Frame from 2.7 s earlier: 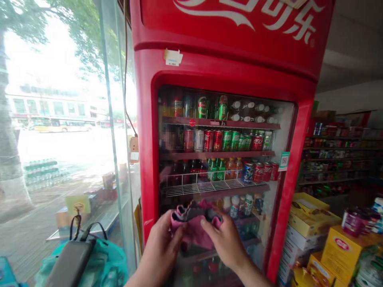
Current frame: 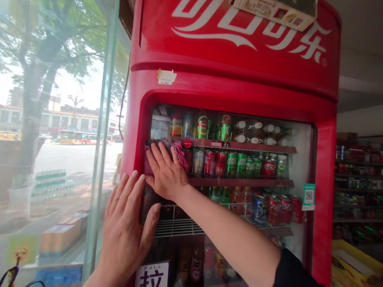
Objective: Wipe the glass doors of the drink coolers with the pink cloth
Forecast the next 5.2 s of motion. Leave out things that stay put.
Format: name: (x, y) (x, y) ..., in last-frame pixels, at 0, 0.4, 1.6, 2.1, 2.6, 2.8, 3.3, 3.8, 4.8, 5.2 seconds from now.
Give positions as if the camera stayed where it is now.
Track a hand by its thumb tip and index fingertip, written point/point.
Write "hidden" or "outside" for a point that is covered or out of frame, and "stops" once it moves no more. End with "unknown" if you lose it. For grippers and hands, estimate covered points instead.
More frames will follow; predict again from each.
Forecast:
pink cleaning cloth: (168, 161) (220, 159) (268, 157) (306, 163) (276, 170) (254, 174) (269, 187) (236, 187) (174, 198) (203, 202)
left hand: (156, 206)/(147, 177) (165, 204)/(156, 175) unknown
right hand: (145, 176)/(149, 150) (202, 165)/(211, 145) (255, 170)/(258, 150) (289, 167)/(299, 151) (256, 175)/(271, 159) (234, 185)/(244, 165) (249, 195)/(259, 177) (215, 194)/(230, 175) (162, 222)/(160, 197) (182, 217)/(193, 194)

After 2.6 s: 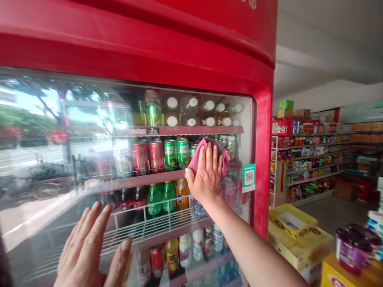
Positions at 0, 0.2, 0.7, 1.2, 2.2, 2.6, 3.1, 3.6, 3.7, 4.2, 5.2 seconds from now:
pink cleaning cloth: (209, 158) (180, 168) (199, 180) (151, 190) (45, 227) (93, 223) (106, 216) (184, 194) (174, 197) (204, 184) (226, 174)
right hand: (188, 168)/(202, 146) (155, 185)/(166, 159) (179, 193)/(189, 169) (127, 203)/(142, 175) (16, 270)/(3, 235) (65, 248)/(76, 214) (84, 252)/(71, 227) (166, 211)/(173, 187) (153, 215)/(160, 190) (189, 208)/(188, 185) (247, 199)/(243, 185)

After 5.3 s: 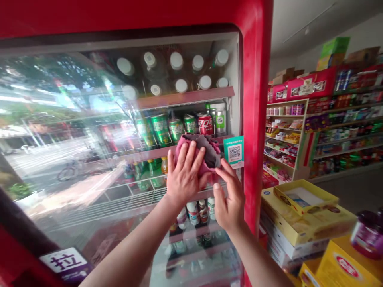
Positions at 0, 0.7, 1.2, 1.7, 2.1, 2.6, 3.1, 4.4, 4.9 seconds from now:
pink cleaning cloth: (197, 155) (152, 166) (74, 183) (73, 184) (78, 184) (22, 196) (15, 207) (30, 160) outside
left hand: (207, 173)/(202, 149) (174, 180)/(163, 159) (112, 192)/(80, 176) (97, 187)/(65, 181) (113, 191)/(79, 172) (69, 195)/(10, 188) (52, 211)/(5, 199) (73, 175)/(33, 146) (38, 154)/outside
right hand: (217, 184)/(214, 169) (179, 214)/(175, 197) (165, 223)/(159, 207) (175, 230)/(178, 214) (157, 232)/(160, 218) (141, 242)/(143, 225) (115, 254)/(122, 233) (99, 241)/(92, 225) (121, 220)/(111, 202)

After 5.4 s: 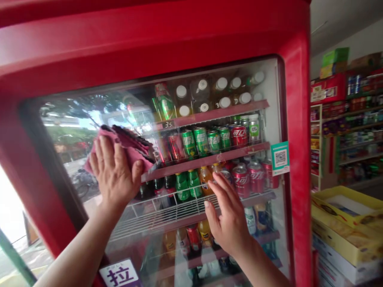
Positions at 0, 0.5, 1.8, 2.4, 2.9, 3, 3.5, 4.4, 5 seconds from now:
pink cleaning cloth: (120, 152) (184, 140) (225, 122) (265, 99) (272, 118) (272, 130) (269, 166) (242, 138) (239, 172)
left hand: (145, 163)/(123, 140) (199, 157)/(195, 131) (233, 142)/(232, 115) (280, 117)/(278, 89) (287, 133)/(290, 109) (287, 143)/(291, 120) (280, 177)/(286, 157) (254, 150)/(256, 127) (249, 181)/(254, 162)
right hand: (210, 201)/(208, 181) (235, 194)/(235, 174) (308, 191)/(309, 170) (315, 197)/(310, 176) (303, 208)/(296, 190) (301, 211)/(294, 193) (310, 217)/(303, 198) (302, 217)/(294, 200) (293, 221)/(284, 203)

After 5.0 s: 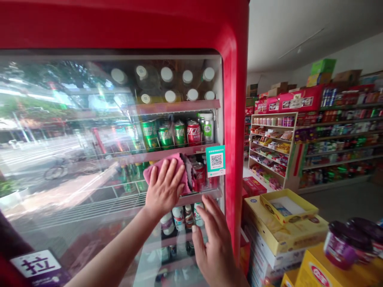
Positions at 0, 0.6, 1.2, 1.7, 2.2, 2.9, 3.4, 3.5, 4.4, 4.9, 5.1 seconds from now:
pink cleaning cloth: (169, 174) (129, 94) (142, 186) (110, 141) (100, 152) (89, 122) (81, 185) (79, 181) (65, 193) (8, 137) (38, 184)
left hand: (183, 183)/(183, 165) (156, 114)/(145, 81) (158, 196)/(156, 177) (131, 162)/(119, 133) (110, 182)/(88, 156) unknown
right hand: (199, 225)/(196, 208) (175, 226)/(173, 208) (147, 234)/(145, 215) (109, 169)/(103, 157) (98, 160)/(107, 159) (84, 134)/(70, 110) (74, 207)/(57, 190) (77, 199)/(56, 182) (59, 216)/(40, 197) (2, 159)/outside (29, 207)/(3, 184)

